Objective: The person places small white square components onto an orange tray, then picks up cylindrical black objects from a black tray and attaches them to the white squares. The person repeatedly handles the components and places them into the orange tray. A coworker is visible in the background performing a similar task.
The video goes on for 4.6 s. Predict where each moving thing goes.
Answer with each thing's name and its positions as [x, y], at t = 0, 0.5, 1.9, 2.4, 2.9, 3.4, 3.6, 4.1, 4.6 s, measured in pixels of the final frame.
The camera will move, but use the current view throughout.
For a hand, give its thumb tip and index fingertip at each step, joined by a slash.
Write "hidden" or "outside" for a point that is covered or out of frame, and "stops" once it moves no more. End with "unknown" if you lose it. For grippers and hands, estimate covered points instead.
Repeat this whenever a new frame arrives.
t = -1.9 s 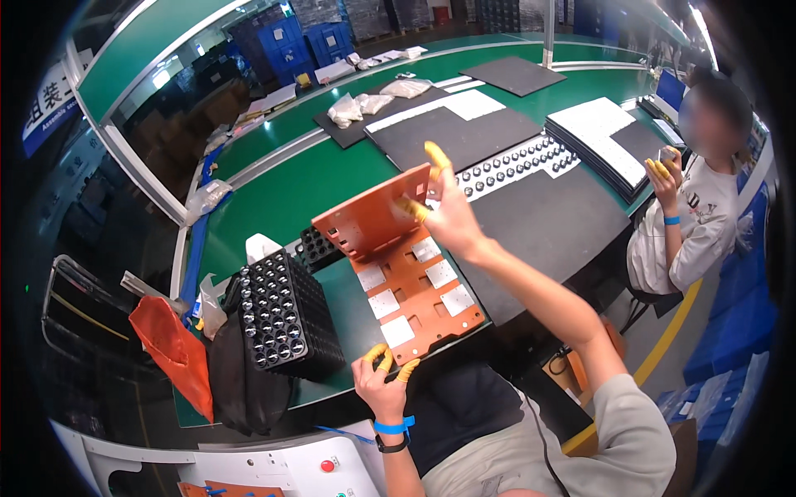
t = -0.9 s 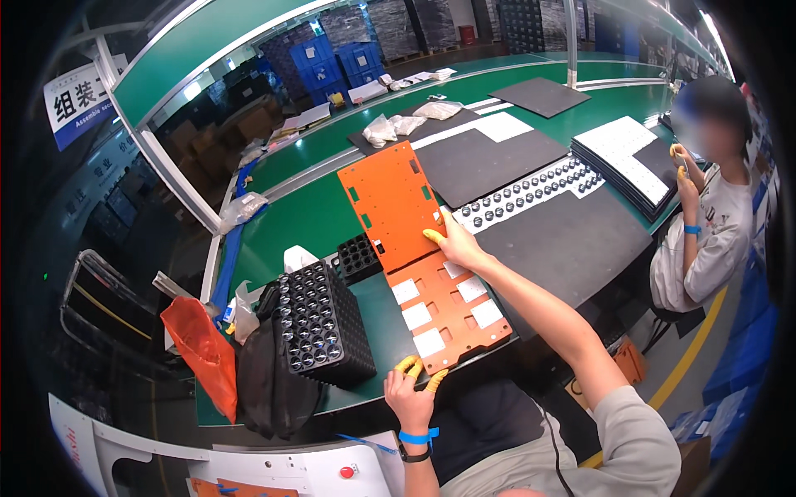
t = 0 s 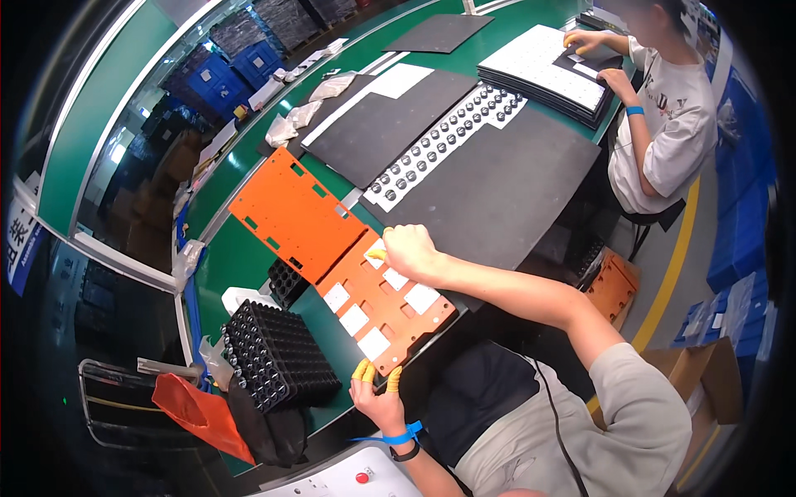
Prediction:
white square with black cylinder: [376, 255] [375, 253] [497, 137] [492, 128] stops
white square with black cylinder: [397, 277] [397, 277] [397, 277] [397, 277] [470, 184] [488, 151] [488, 151] [482, 131] [483, 131]
right hand: [377, 253]/[394, 246] [371, 239]/[387, 239] [499, 139]/[497, 128] [494, 128]/[492, 122] [467, 191]/[476, 173] [506, 149]/[494, 136] [497, 151]/[491, 137] [487, 135]/[485, 126] [433, 252]/[451, 245]

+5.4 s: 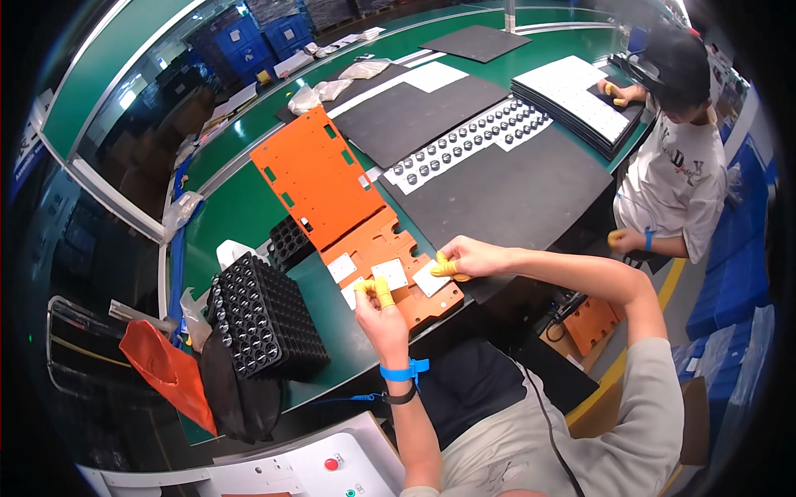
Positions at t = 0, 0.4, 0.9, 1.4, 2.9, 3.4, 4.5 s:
white square with black cylinder: [430, 278] [479, 194] [518, 183] [509, 172] [500, 143] stops
white square with black cylinder: [389, 275] [388, 277] [401, 281] [407, 284] [389, 287] [439, 252] [493, 153]
left hand: [381, 279]/[380, 289] [382, 286]/[380, 291] [392, 287]/[389, 295] [399, 287]/[393, 294] [380, 287]/[384, 285] [428, 255]/[448, 255] [412, 279]/[415, 289]
right hand: [431, 269]/[445, 278] [493, 200]/[495, 194] [515, 181]/[519, 173] [508, 172]/[515, 166] [458, 190]/[454, 171] [452, 258]/[452, 240] [491, 151]/[498, 143]

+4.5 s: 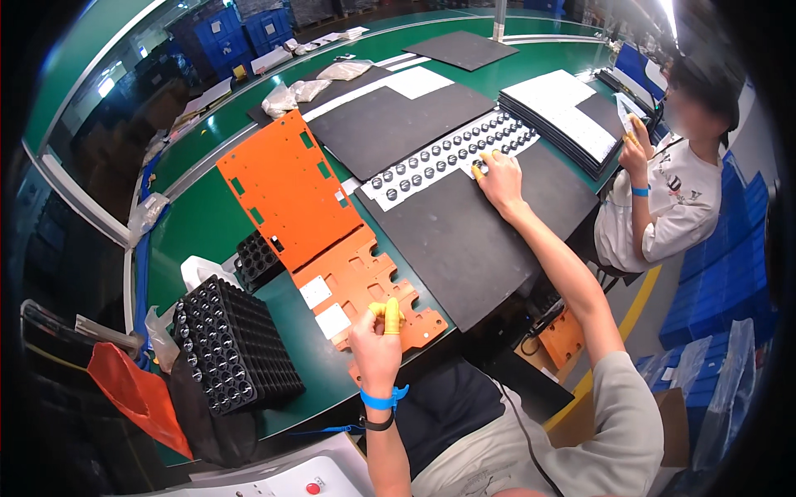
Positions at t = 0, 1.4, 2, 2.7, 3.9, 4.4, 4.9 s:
white square with black cylinder: [332, 321] [329, 335] [451, 293] [431, 237] [412, 235] [455, 188] [457, 181]
white square with black cylinder: [316, 292] [313, 300] [457, 234] [469, 176] [466, 169] hidden hidden
left hand: [391, 305]/[394, 315] [300, 304]/[306, 313] [435, 239]/[444, 239] [423, 211]/[420, 207] [407, 199]/[428, 199] [406, 199]/[434, 207] [431, 206]/[447, 213]
right hand: [475, 166]/[483, 157] [462, 172]/[467, 173] [464, 261]/[446, 236] [471, 181]/[475, 169] [423, 239]/[423, 219] [458, 188]/[458, 176] [455, 182]/[457, 168]

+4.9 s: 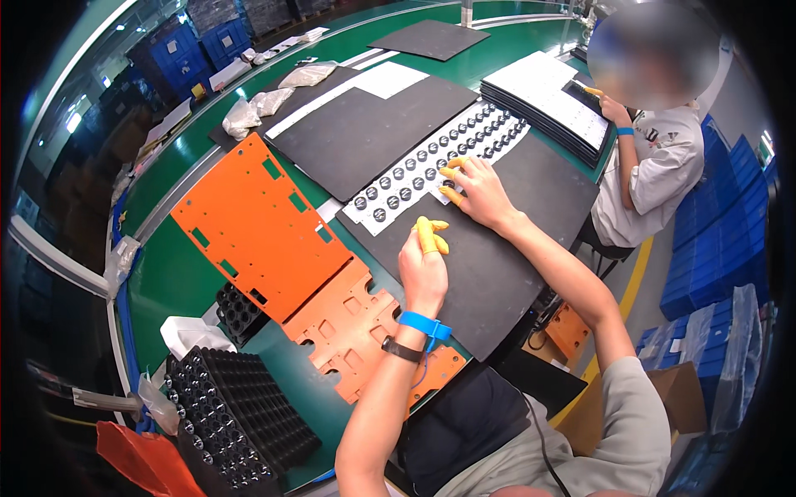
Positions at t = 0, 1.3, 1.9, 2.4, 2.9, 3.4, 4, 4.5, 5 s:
flat white square board: hidden [369, 92] [350, 126] [323, 155] [311, 153] [309, 151] [307, 147] [389, 215] [407, 235]
flat white square board: hidden hidden [361, 131] [346, 145] [329, 160] [313, 175] [308, 151] [392, 214] [405, 229]
flat white square board: hidden [373, 80] [357, 108] [353, 125] [348, 144] [343, 165] stops
flat white square board: hidden hidden [374, 110] [361, 125] [346, 144] stops
flat white square board: hidden [404, 92] [393, 115] [371, 139] stops
left hand: [425, 223]/[443, 228] [465, 276]/[455, 270] [464, 262]/[452, 266] [461, 261]/[451, 263] [461, 264]/[452, 259] [459, 264]/[452, 258] [456, 258]/[450, 252] [373, 221]/[403, 209] [382, 228]/[403, 213]
right hand: [446, 189]/[446, 173] [360, 104]/[377, 87] [352, 145]/[363, 119] [317, 164]/[335, 143] [322, 158]/[324, 156] [316, 182]/[329, 170] [308, 153]/[320, 157] [390, 214]/[409, 224] [389, 232]/[392, 196]

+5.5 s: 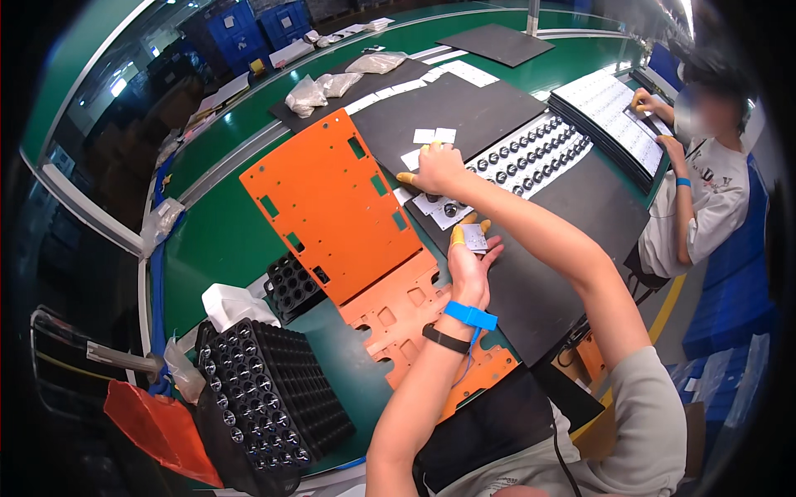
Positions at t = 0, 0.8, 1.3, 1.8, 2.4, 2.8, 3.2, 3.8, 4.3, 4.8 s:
flat white square board: [412, 159] [393, 172] [409, 167] [435, 194] [475, 239] [484, 244] [498, 244] [504, 247] [499, 248] hidden
flat white square board: hidden hidden hidden [393, 173] [475, 235] [486, 241] [500, 242] [506, 245] [501, 245] [492, 234]
flat white square board: [424, 137] [424, 137] [424, 137] [424, 137] [424, 137] [424, 137] [432, 135] [440, 132] [445, 141] [454, 158]
flat white square board: [445, 135] [445, 135] [445, 135] [445, 135] [445, 135] [446, 136] [447, 137] [448, 138] [451, 145] [457, 159]
left hand: [457, 230]/[472, 220] [465, 225]/[486, 220] [465, 225]/[488, 220] [467, 222]/[482, 214] [454, 225]/[477, 214] [464, 223]/[489, 221] [484, 218]/[502, 226] [492, 223]/[511, 228] [483, 228]/[508, 228] [467, 213]/[493, 210]
right hand: [407, 175]/[427, 157] [397, 182]/[400, 169] [417, 176]/[424, 170] [406, 180]/[403, 176] [482, 246]/[489, 232] [421, 159]/[430, 158] [420, 139]/[420, 135] [448, 141]/[446, 132] [444, 129]/[438, 122] [470, 165]/[450, 146]

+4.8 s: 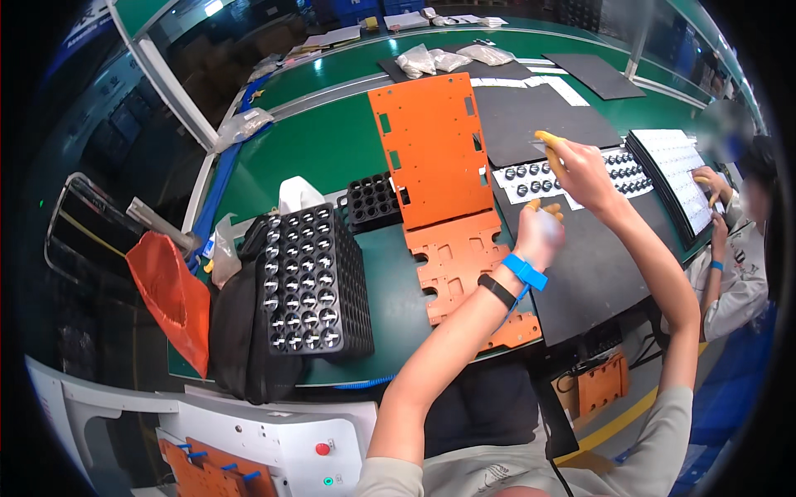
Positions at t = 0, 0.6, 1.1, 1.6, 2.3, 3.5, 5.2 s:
flat white square board: [541, 144] [483, 260] [466, 280] [456, 298] [441, 325] [453, 319] hidden
flat white square board: [542, 147] [483, 256] hidden hidden [467, 316] [484, 316] [492, 242]
small black cylinder: hidden hidden hidden [341, 325] [483, 322] [496, 318] hidden
left hand: [535, 199]/[556, 205] [464, 231]/[491, 220] [488, 307]/[472, 263] [440, 282]/[477, 274] [456, 313]/[463, 288] [471, 309]/[473, 288] [434, 299]/[453, 280]
right hand: [551, 156]/[540, 135] [469, 259]/[470, 240] [282, 300]/[307, 279] [344, 339]/[360, 310] [490, 332]/[485, 309] [499, 335]/[503, 308] [305, 283]/[315, 265]

